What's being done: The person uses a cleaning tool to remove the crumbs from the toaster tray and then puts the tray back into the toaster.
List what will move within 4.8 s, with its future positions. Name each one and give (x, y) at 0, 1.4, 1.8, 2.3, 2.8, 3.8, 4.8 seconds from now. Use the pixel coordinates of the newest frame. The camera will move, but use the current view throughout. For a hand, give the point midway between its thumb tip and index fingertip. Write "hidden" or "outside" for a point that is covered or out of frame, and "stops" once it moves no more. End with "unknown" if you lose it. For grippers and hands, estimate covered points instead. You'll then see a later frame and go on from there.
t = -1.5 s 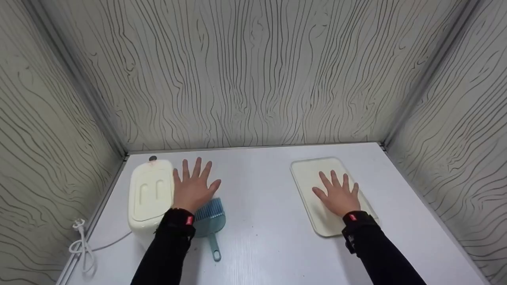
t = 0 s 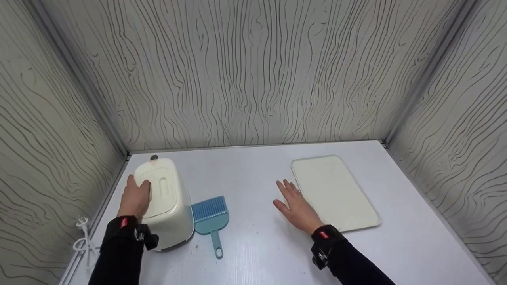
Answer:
cream toaster: (164, 202) (187, 192) (192, 191) stops
left hand: (144, 185) (165, 179) (169, 178) stops
right hand: (282, 198) (258, 202) (248, 213) (237, 220) (232, 221) (223, 225) (222, 226)

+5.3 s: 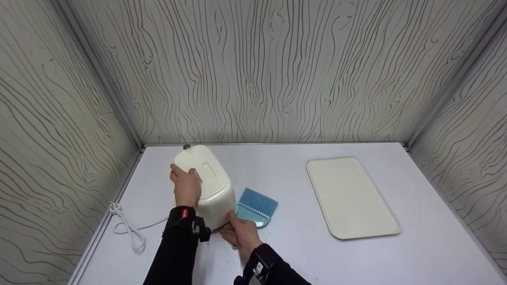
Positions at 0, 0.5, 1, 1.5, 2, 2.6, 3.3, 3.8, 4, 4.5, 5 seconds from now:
right hand: (234, 224) (234, 225) (234, 224) (236, 224) (236, 230) (238, 229) (244, 231) (246, 232) (246, 233) stops

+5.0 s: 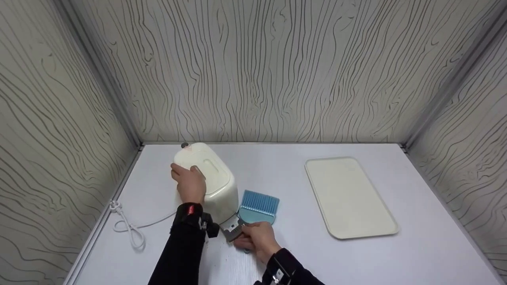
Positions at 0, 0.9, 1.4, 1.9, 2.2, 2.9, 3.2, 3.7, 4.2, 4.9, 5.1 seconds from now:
metal toaster crumb tray: (232, 227) (233, 228) (234, 229) (234, 230) (235, 230) (236, 231) (238, 232) stops
right hand: (248, 235) (250, 237) (251, 238) (252, 240) (253, 240) (256, 242) (258, 243) (261, 245) stops

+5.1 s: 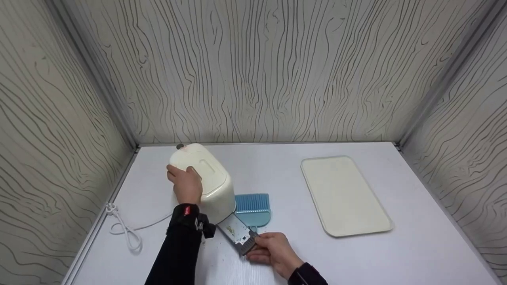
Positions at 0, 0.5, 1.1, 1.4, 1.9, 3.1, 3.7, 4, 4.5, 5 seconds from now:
metal toaster crumb tray: (237, 234) (237, 234) (239, 233) (241, 234) (246, 237) (273, 230) (284, 220) (284, 216) (283, 214) (282, 212)
left hand: (183, 174) (183, 174) (183, 174) (183, 174) (183, 174) (185, 170) (243, 196) (270, 221) (292, 239) (295, 242)
right hand: (259, 246) (260, 246) (264, 245) (267, 247) (274, 252) (302, 249) (311, 241) (311, 238) (309, 236) (306, 236)

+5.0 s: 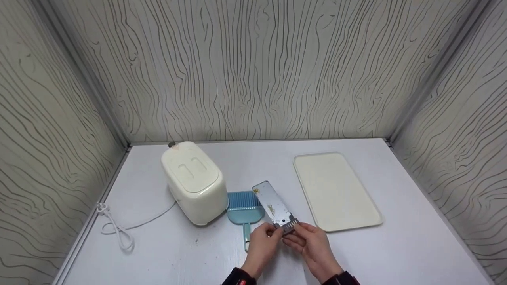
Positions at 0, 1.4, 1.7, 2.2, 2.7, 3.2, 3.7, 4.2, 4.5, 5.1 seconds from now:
cream rectangular serving tray: (337, 191) (337, 191) (337, 191) (337, 191) (337, 191) (337, 191) (337, 191) (335, 191) (328, 192) (312, 196)
metal toaster crumb tray: (275, 208) (275, 206) (274, 204) (273, 204) (271, 204) (267, 205) (265, 205) (264, 204) stops
left hand: (288, 237) (277, 233) (275, 233) (274, 232) (273, 230) (269, 231) (267, 231) stops
right hand: (299, 231) (287, 237) (284, 238) (284, 238) (290, 232) (336, 206) (369, 212) (361, 220) (354, 222) (334, 228)

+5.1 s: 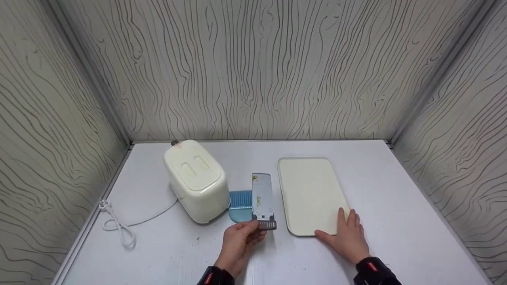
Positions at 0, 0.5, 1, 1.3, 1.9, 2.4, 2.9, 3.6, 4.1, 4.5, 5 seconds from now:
blue hand brush: (242, 211) (242, 211) (242, 211) (242, 211) (242, 211) (242, 211) (242, 211) (242, 211) (242, 211) (251, 219) (252, 226)
cream rectangular serving tray: (313, 196) (303, 204) (299, 211) stops
metal toaster crumb tray: (263, 201) (261, 200) (260, 199) (258, 199) (255, 195) (246, 192) (239, 192) stops
left hand: (265, 228) (263, 227) (261, 227) (260, 226) (256, 221) (247, 218) (239, 218) (228, 217) stops
right hand: (335, 228) (323, 238) (318, 245) (317, 243) (270, 261) (266, 262) (266, 263) (261, 264) (254, 268) (256, 271) (261, 275)

